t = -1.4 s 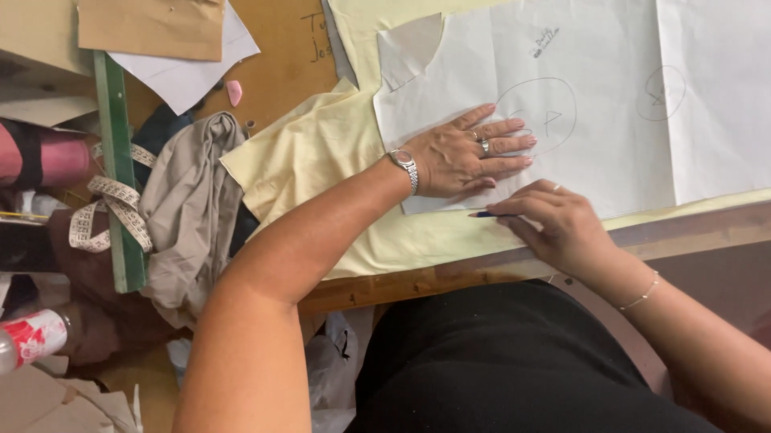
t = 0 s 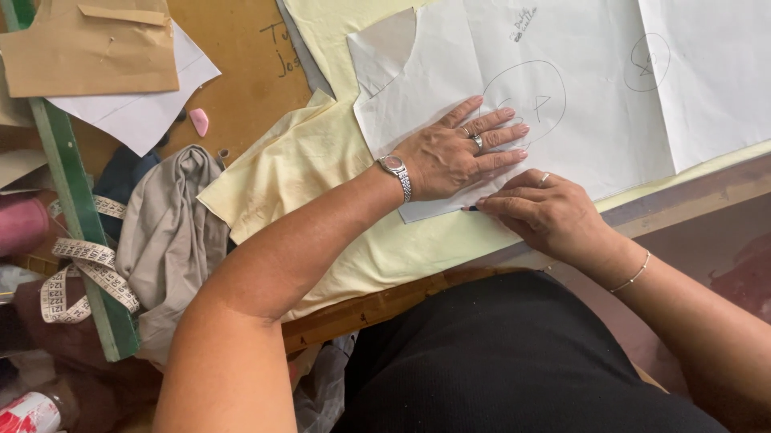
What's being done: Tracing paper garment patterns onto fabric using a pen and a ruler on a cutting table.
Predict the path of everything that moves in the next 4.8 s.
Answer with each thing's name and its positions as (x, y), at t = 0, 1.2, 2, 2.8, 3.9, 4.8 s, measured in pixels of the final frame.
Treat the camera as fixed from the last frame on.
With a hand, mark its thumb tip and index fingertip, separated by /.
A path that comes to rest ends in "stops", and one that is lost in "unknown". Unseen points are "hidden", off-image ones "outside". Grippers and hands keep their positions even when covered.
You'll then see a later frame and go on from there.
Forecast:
blue pencil: (473, 208) (427, 218) (525, 198) (569, 201) (598, 200) (593, 208)
left hand: (493, 172)/(527, 155) (494, 179)/(527, 158) (492, 203)/(527, 163) (491, 203)/(526, 164) (579, 154)/(610, 153) (589, 179)/(632, 153)
right hand: (500, 213)/(485, 207) (447, 221)/(434, 217) (544, 202)/(535, 195) (590, 207)/(581, 199) (606, 209)/(609, 201) (614, 212)/(605, 211)

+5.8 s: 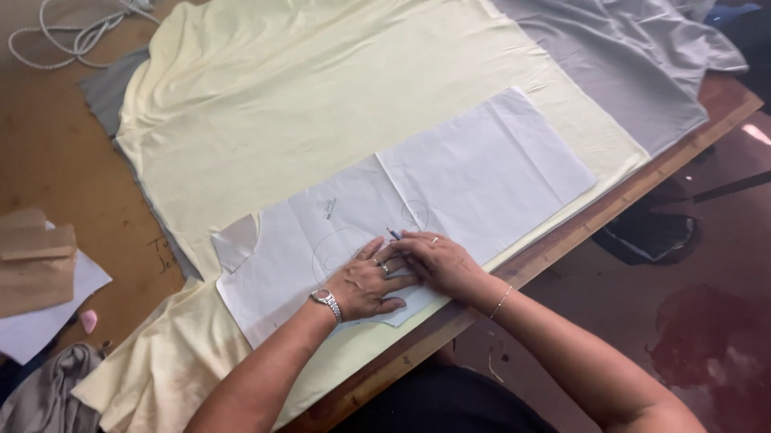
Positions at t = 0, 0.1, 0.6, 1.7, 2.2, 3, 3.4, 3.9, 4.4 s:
blue pencil: (395, 235) (409, 226) (524, 157) (556, 88) (523, 79) (526, 86) (546, 101) (584, 175) (622, 166)
left hand: (410, 307)/(419, 280) (409, 306)/(425, 278) (404, 306)/(427, 279) (549, 141)/(527, 104) (556, 145)/(529, 102) (556, 147)/(524, 101) (556, 150)/(524, 103) (553, 152)/(526, 102) (577, 192)/(578, 170)
right hand: (407, 258)/(390, 245) (419, 252)/(404, 236) (515, 204)/(517, 163) (563, 93)/(555, 88) (530, 75)/(523, 75) (535, 88)/(527, 84) (553, 109)/(548, 95) (591, 175)/(594, 171) (618, 173)/(617, 163)

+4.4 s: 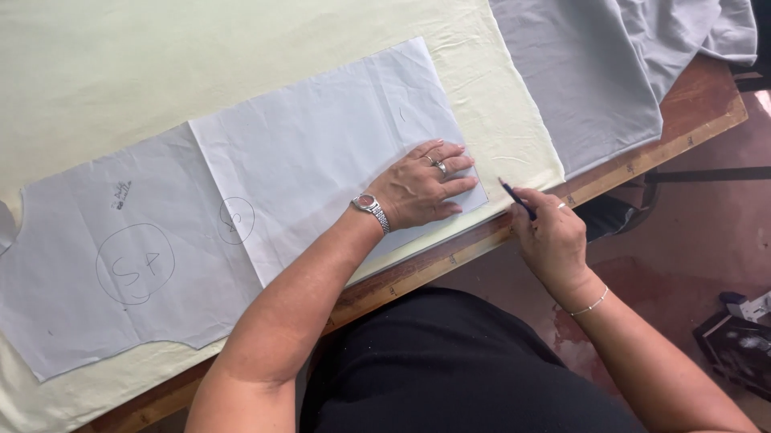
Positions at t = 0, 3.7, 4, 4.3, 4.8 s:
blue pencil: (516, 197) hidden hidden (384, 345) (437, 316)
long green ruler: hidden outside hidden outside (251, 422)
left hand: (464, 209)/(473, 181) outside unknown

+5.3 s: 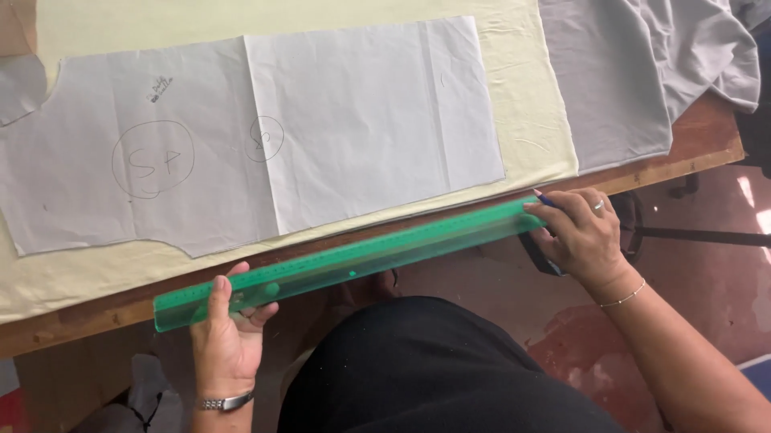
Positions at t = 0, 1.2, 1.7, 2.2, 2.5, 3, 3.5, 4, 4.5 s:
blue pencil: (546, 201) hidden hidden hidden hidden (510, 200) (359, 229) (201, 260) (275, 240)
long green ruler: (355, 259) hidden (338, 246) (384, 241) (336, 242) (342, 239) (362, 238) (337, 241) (314, 246)
left hand: (219, 277)/(244, 270) (276, 297)/(269, 295) (271, 281)/(271, 270) (265, 275)/(266, 269) (274, 273)/(281, 262) (276, 269)/(288, 257) (287, 271)/(287, 260) (265, 280)/(268, 275) (264, 277)/(264, 267)

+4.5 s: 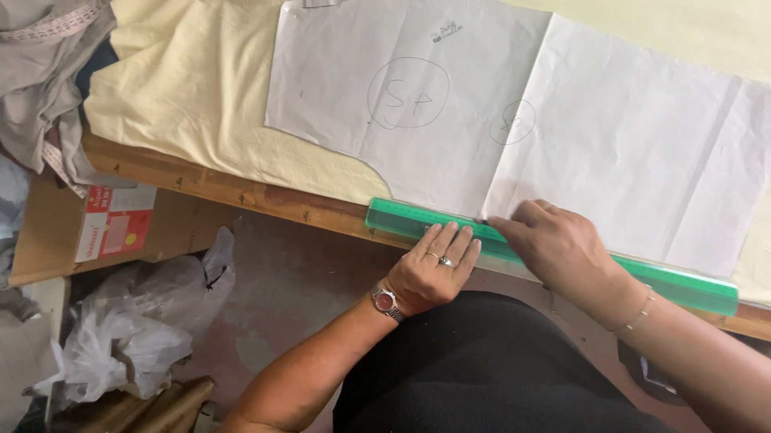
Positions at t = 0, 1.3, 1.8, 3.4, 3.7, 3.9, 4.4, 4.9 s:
blue pencil: (483, 221) (744, 291) outside hidden hidden outside outside outside
long green ruler: (542, 253) (598, 278) (597, 279) hidden outside outside outside outside
pale yellow fabric: (193, 90) (193, 90) (193, 90) (193, 90) (193, 90) (193, 90) outside outside
left hand: (474, 253)/(476, 244) (479, 257)/(489, 248) (471, 252)/(492, 249) outside outside outside outside outside
right hand: (508, 228)/(491, 222) (770, 303)/(763, 293) outside unknown

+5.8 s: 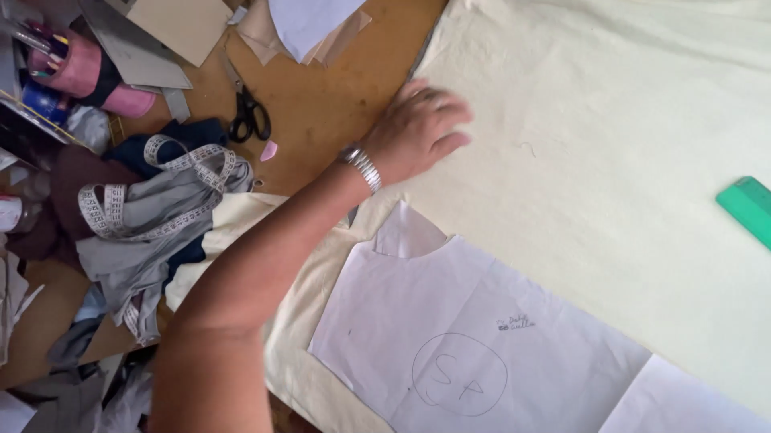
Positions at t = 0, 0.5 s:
long green ruler: (749, 210) outside
left hand: (467, 138)/(466, 124) (364, 263)/(358, 228)

